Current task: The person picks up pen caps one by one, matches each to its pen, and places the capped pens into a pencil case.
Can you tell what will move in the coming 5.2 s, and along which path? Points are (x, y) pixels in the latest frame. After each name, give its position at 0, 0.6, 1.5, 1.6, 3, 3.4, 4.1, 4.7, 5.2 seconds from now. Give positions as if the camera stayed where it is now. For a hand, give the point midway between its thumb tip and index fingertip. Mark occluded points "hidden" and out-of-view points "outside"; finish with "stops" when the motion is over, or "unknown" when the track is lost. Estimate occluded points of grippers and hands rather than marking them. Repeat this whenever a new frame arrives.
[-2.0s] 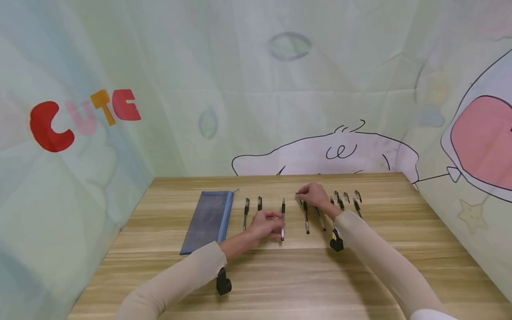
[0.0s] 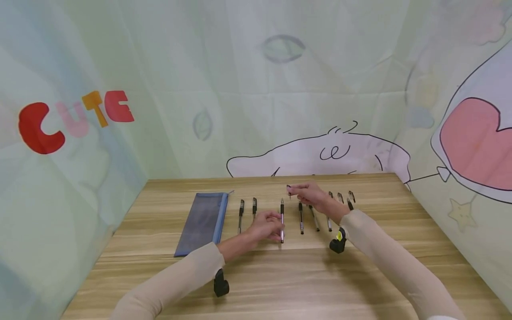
black gel pen: (282, 222) (283, 223) (281, 223) (281, 224) (283, 219) (280, 220) (269, 212) (269, 218) (268, 219)
black and clear pen cap: (289, 190) (285, 193) (283, 198) (283, 199) (283, 197) (283, 197) (272, 192) (267, 201) (267, 203)
left hand: (274, 222) (275, 222) (274, 222) (274, 225) (274, 218) (272, 219) (262, 212) (261, 220) (258, 223)
right hand: (278, 190) (275, 192) (273, 199) (273, 201) (273, 197) (275, 198) (286, 200) (290, 202) (295, 203)

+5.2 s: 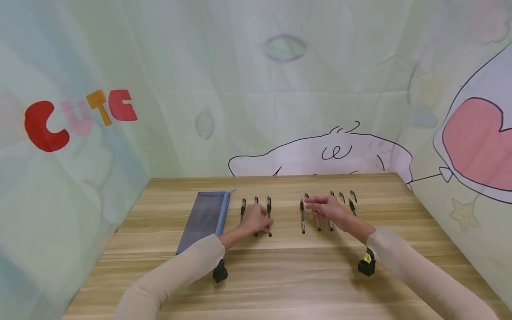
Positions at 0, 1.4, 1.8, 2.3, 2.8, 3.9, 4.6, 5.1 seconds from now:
black gel pen: (302, 216) (302, 216) (302, 216) (301, 216) (295, 214) (278, 218) stops
black and clear pen cap: (306, 196) (306, 196) (306, 196) (306, 196) (306, 196) (306, 196) (304, 193) (297, 187)
left hand: (260, 222) (290, 214) (294, 214) (291, 215) (287, 217) (272, 221) stops
right hand: (297, 202) (315, 206) (315, 206) (316, 207) (316, 204) (301, 195) (293, 193) (288, 187)

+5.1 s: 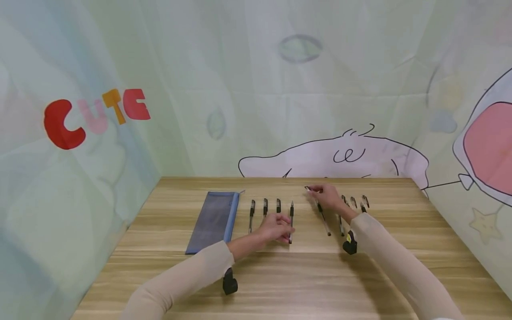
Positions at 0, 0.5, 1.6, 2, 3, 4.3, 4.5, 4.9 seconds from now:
black and clear pen cap: (308, 189) (303, 188) (302, 194) (302, 196) (295, 200) (290, 200) (290, 200) (292, 203)
left hand: (284, 226) (285, 225) (290, 228) (290, 226) (292, 223) (283, 215) stops
right hand: (298, 189) (292, 189) (291, 195) (290, 197) (284, 200) (294, 201) (297, 200) (303, 201)

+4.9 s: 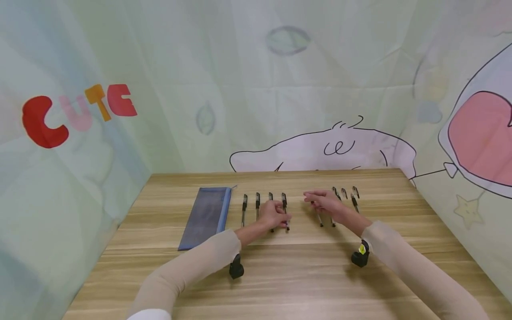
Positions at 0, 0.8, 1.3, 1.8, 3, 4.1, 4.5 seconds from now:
black gel pen: (319, 218) (319, 218) (319, 218) (315, 211) (306, 208) (280, 211) (278, 214)
left hand: (277, 209) (282, 208) (298, 211) (305, 212) (298, 210) (272, 210) (271, 214)
right hand: (295, 195) (308, 193) (317, 193) (318, 195) (319, 197) (321, 193) (316, 190)

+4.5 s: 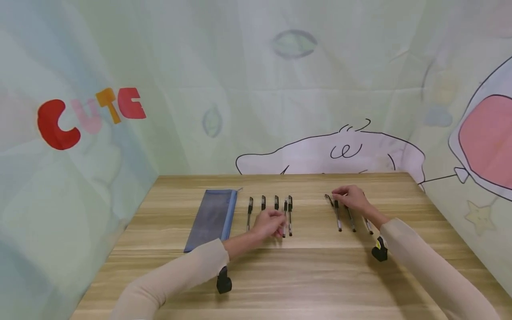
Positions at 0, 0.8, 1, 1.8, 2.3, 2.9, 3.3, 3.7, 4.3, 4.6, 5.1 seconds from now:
black gel pen: (285, 218) (289, 216) (291, 215) (298, 215) (299, 218) (302, 218) (301, 214) (301, 212) (306, 217) (311, 216) (315, 218)
black and clear pen cap: (328, 198) (325, 196) (321, 196) (305, 187) (301, 188) (298, 193) (300, 192) (300, 191) (304, 196) (304, 197) (304, 202)
left hand: (276, 217) (281, 215) (283, 215) (288, 215) (289, 217) (291, 216) (292, 212) (292, 211) (294, 216) stops
right hand: (322, 193) (314, 199) (312, 199) (294, 188) (288, 190) (286, 193) (288, 192) (288, 192) (299, 190) (308, 191) (317, 193)

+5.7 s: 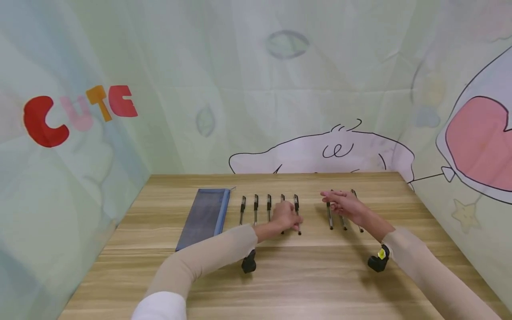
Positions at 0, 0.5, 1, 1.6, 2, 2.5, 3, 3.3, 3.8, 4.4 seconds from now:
black gel pen: (330, 214) (330, 214) (328, 210) (319, 214) (307, 215) (298, 218) stops
black and clear pen cap: (332, 193) (332, 193) (332, 193) (332, 193) (332, 193) (330, 194) (325, 185) (319, 183) (305, 188) (302, 191)
left hand: (289, 213) (310, 209) (320, 213) (311, 213) (302, 214) (295, 220) (293, 219) stops
right hand: (313, 193) (325, 193) (328, 194) (331, 193) (325, 187) (320, 190) (314, 183) (309, 181) (295, 183) (292, 188)

